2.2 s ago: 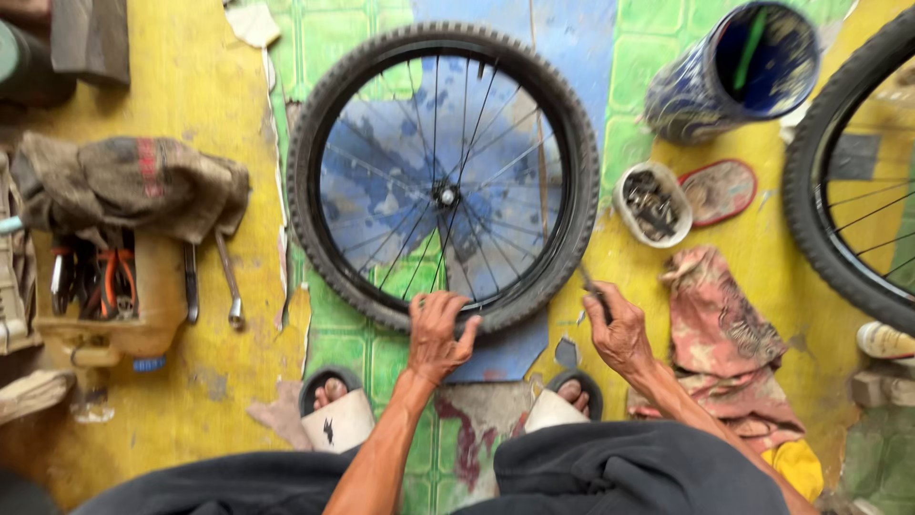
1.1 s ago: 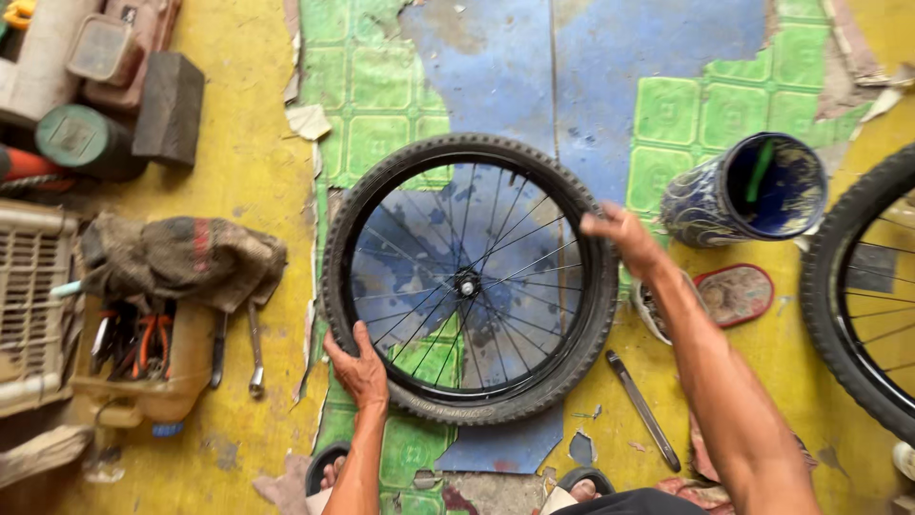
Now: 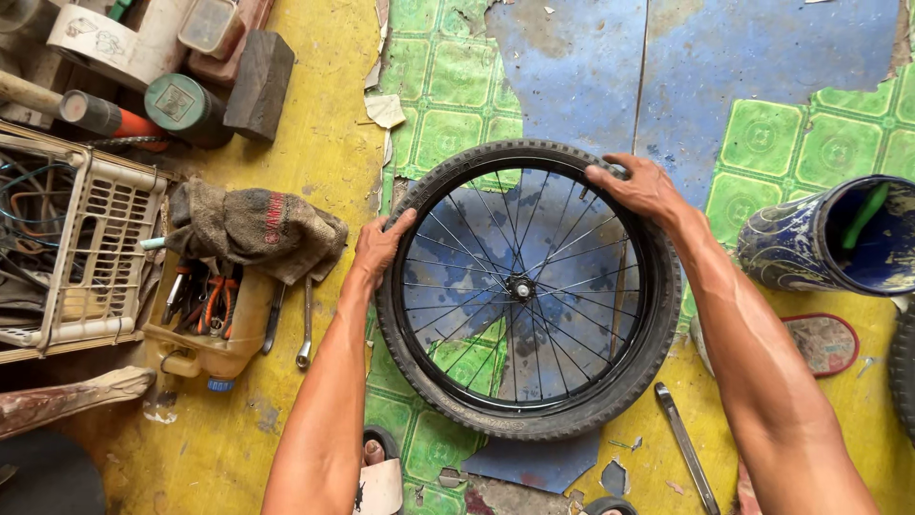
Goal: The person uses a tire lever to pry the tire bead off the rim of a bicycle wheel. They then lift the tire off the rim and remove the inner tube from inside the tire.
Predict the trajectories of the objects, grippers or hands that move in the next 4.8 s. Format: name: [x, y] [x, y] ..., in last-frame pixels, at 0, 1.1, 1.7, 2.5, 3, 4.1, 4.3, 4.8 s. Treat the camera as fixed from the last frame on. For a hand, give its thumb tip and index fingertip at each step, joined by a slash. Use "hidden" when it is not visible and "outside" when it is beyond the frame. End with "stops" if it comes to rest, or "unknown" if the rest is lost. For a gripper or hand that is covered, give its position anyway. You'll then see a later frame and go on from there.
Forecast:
long metal tire lever: [688, 451] [688, 451] [688, 451] [695, 441] [620, 395] [603, 355] [602, 354] [590, 348]
left hand: [412, 212]/[411, 224] [431, 194]/[422, 229] [399, 232]/[373, 236] [556, 436]/[530, 388] [535, 441]/[520, 403] [547, 442]/[529, 404] stops
right hand: [587, 171]/[606, 156] [540, 160]/[555, 145] [663, 404]/[689, 407] [688, 423]/[695, 415] [583, 396]/[594, 390] [580, 383]/[589, 372] [584, 385]/[596, 376] [574, 376]/[587, 377]

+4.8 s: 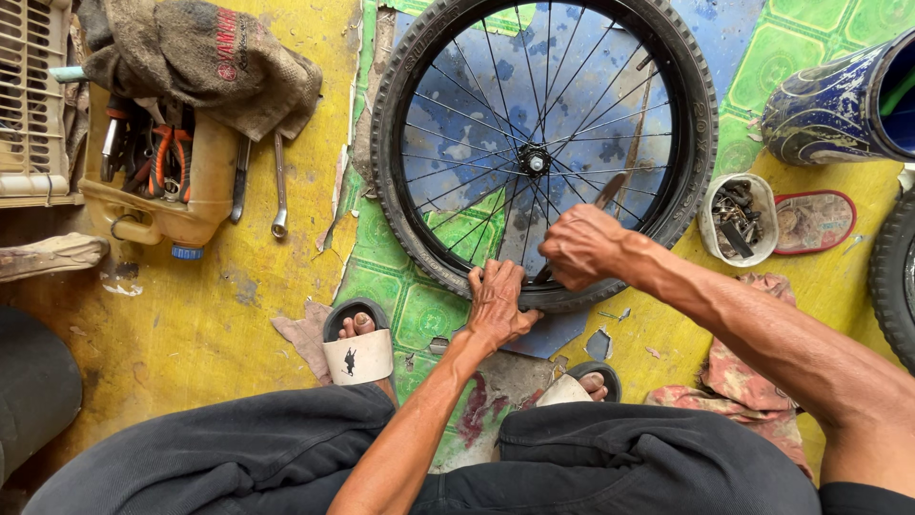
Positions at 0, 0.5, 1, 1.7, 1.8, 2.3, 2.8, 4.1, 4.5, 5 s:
bicycle wheel with black knobby tire: [539, 154] [540, 154] [538, 158] [538, 160] [540, 161] [543, 157] [534, 168] [527, 164] [530, 159] [515, 158]
long metal tire lever: [586, 226] [569, 268] [581, 295] [582, 358] [575, 358] [570, 355] [561, 357] [561, 353] [565, 351] [580, 343]
left hand: [538, 317]/[521, 283] [521, 220]/[493, 185] [528, 203]/[528, 132] [536, 200]/[536, 131] [536, 200]/[536, 131] [529, 230]/[514, 182] [523, 253]/[496, 209] [476, 322]/[493, 294] [489, 296]/[494, 277] [502, 281]/[497, 255]
right hand: [567, 254]/[579, 256] [551, 297]/[554, 296] [562, 295]/[564, 304] [561, 342]/[560, 307] [550, 337]/[551, 296] [548, 341]/[551, 302] [545, 351]/[548, 314] [541, 349]/[543, 310] [546, 346]/[543, 307] [555, 341]/[542, 305]

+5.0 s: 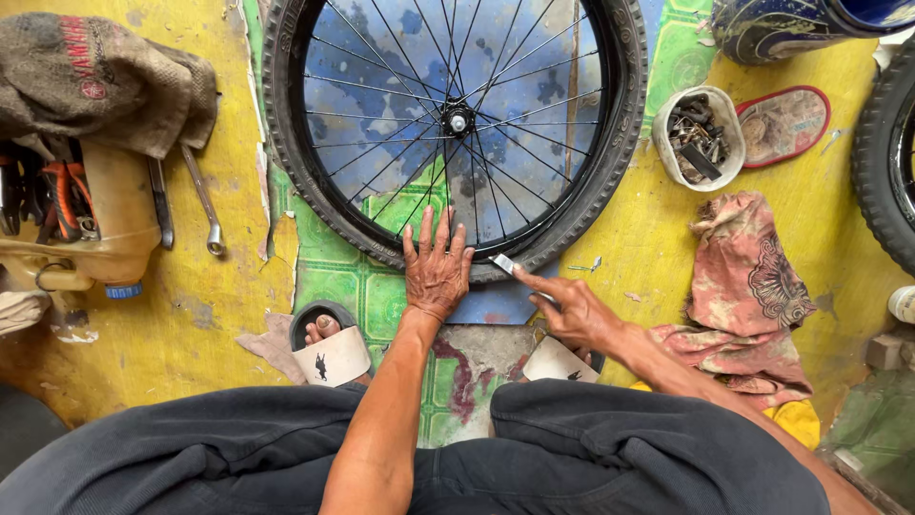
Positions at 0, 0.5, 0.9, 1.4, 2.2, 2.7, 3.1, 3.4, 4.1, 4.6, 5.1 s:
bicycle wheel with black knobby tire: [456, 117] [458, 114] [459, 111] [456, 118] [441, 112] [437, 103] [437, 101] [431, 106] [437, 116] [442, 112] [452, 110]
long metal tire lever: [558, 300] [573, 280] [568, 283] [548, 293] [620, 292] [625, 287] [629, 284] [617, 287] [706, 200] [826, 81] [585, 179]
left hand: [470, 251]/[460, 225] [473, 249]/[460, 241] [482, 261]/[464, 237] [481, 262]/[470, 242] [477, 260]/[458, 247] [469, 252]/[445, 226] [510, 272]/[492, 227] [505, 268]/[495, 244] [514, 267]/[507, 238] [530, 265]/[511, 242] [533, 266]/[519, 240]
right hand: [533, 302]/[513, 269] [545, 286]/[517, 258] [542, 287]/[516, 259] [528, 298]/[511, 260] [610, 295]/[612, 271] [541, 253]/[524, 215] [607, 278]/[621, 257] [603, 282]/[614, 277] outside [810, 113]/[806, 88] [566, 192]/[586, 177]

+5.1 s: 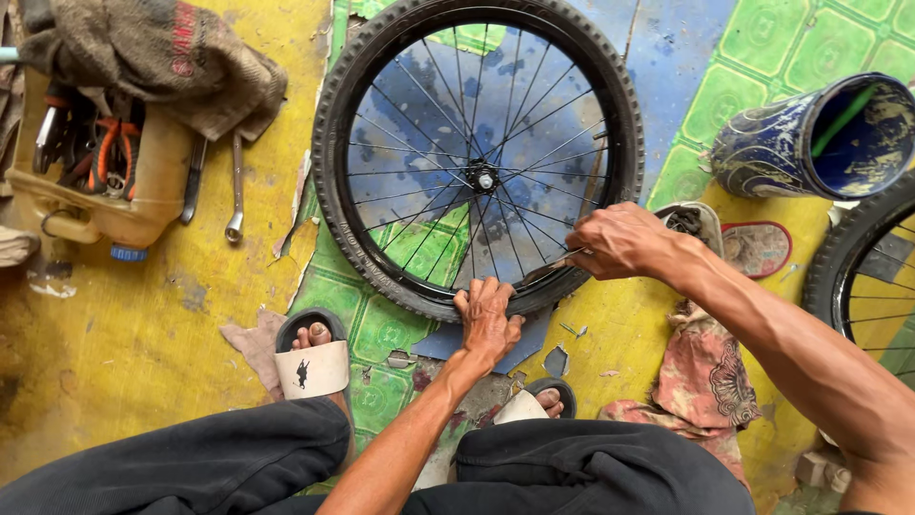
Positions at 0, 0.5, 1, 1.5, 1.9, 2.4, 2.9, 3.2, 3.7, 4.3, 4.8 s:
long metal tire lever: [586, 255] [589, 240] [580, 237] [572, 288] [572, 337] [553, 360] [568, 339] [551, 249] [579, 265] [575, 264] [532, 308]
left hand: [520, 321]/[512, 295] [522, 324]/[512, 298] [525, 324]/[514, 298] [496, 249]/[482, 205] [514, 231]/[515, 185] [516, 228]/[521, 181] [517, 235]/[520, 179] [517, 236]/[519, 179] [484, 339]/[477, 292] [480, 326]/[477, 295] [472, 306]/[473, 275]
right hand: [569, 262]/[587, 253] [561, 264]/[583, 255] [561, 248]/[577, 256] [552, 305]/[557, 306] [562, 349]/[555, 299] [543, 363]/[545, 323] [560, 336]/[553, 307] [531, 272]/[549, 276] [543, 273]/[558, 271] [542, 283]/[558, 278] [524, 326]/[529, 325]

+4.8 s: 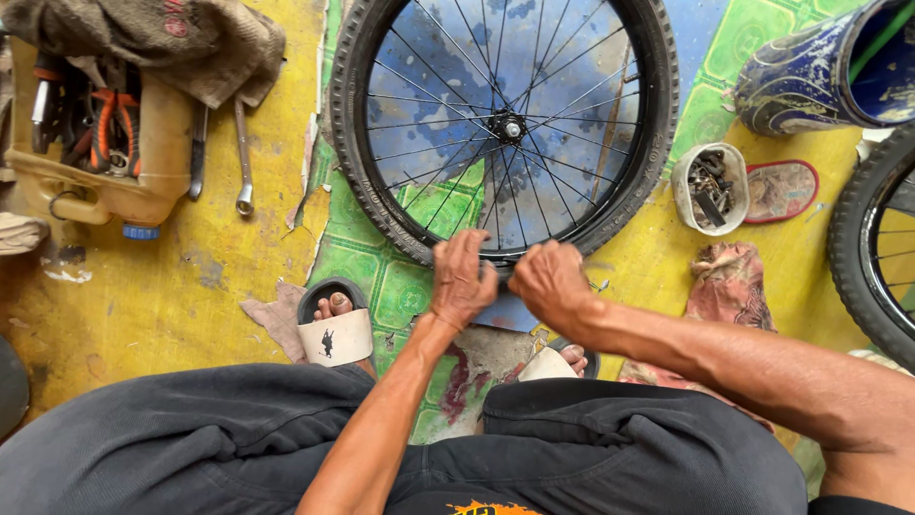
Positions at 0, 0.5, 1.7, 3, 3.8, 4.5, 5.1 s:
bicycle wheel with black knobby tire: [508, 123] [506, 124] [492, 109] [492, 119] [493, 123] [488, 124] [481, 119]
long metal tire lever: [550, 266] [554, 312] [666, 249] [589, 201] [574, 303] [560, 313] [633, 291]
left hand: [489, 268]/[489, 236] [481, 271]/[479, 247] [492, 266]/[465, 224] [502, 283]/[507, 257] [513, 280]/[507, 261] [491, 311]/[497, 270] [497, 305]/[503, 266]
right hand: [543, 284]/[548, 283] [535, 309]/[529, 276] [636, 250]/[646, 243] [571, 222]/[580, 227] [561, 301]/[548, 274] [550, 317]/[544, 279] [621, 285]/[631, 265]

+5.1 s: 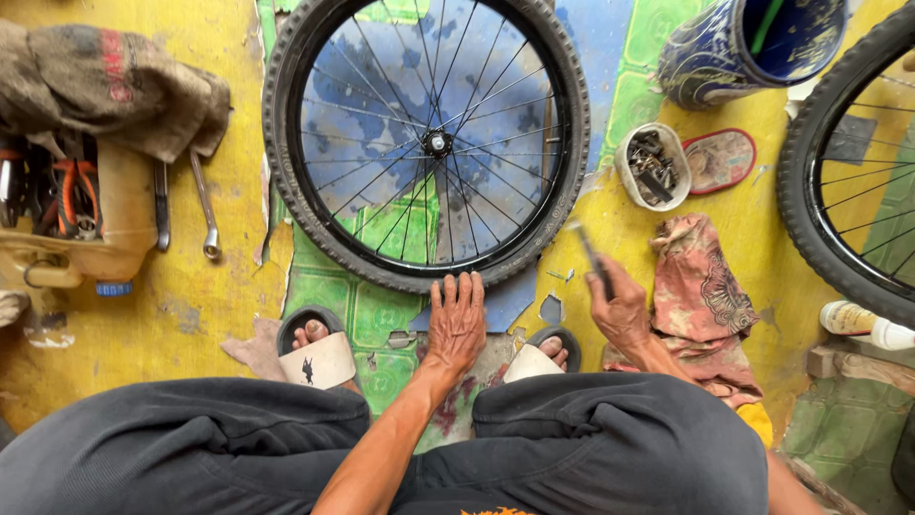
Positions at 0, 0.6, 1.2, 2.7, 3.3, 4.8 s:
bicycle wheel with black knobby tire: [430, 136] [427, 137] [433, 134] [431, 92] [632, 107] [578, 83]
long metal tire lever: [602, 278] [621, 253] stops
left hand: [476, 312]/[475, 272] [487, 300]/[495, 262] [496, 301]/[498, 265] [339, 154]/[300, 131] [521, 168]/[530, 97] [495, 74]/[480, 26]
right hand: [590, 274]/[596, 252] [538, 239]/[553, 240] [540, 235]/[548, 236] [548, 134]/[549, 131] [637, 186]/[640, 176] [665, 186]/[658, 176]

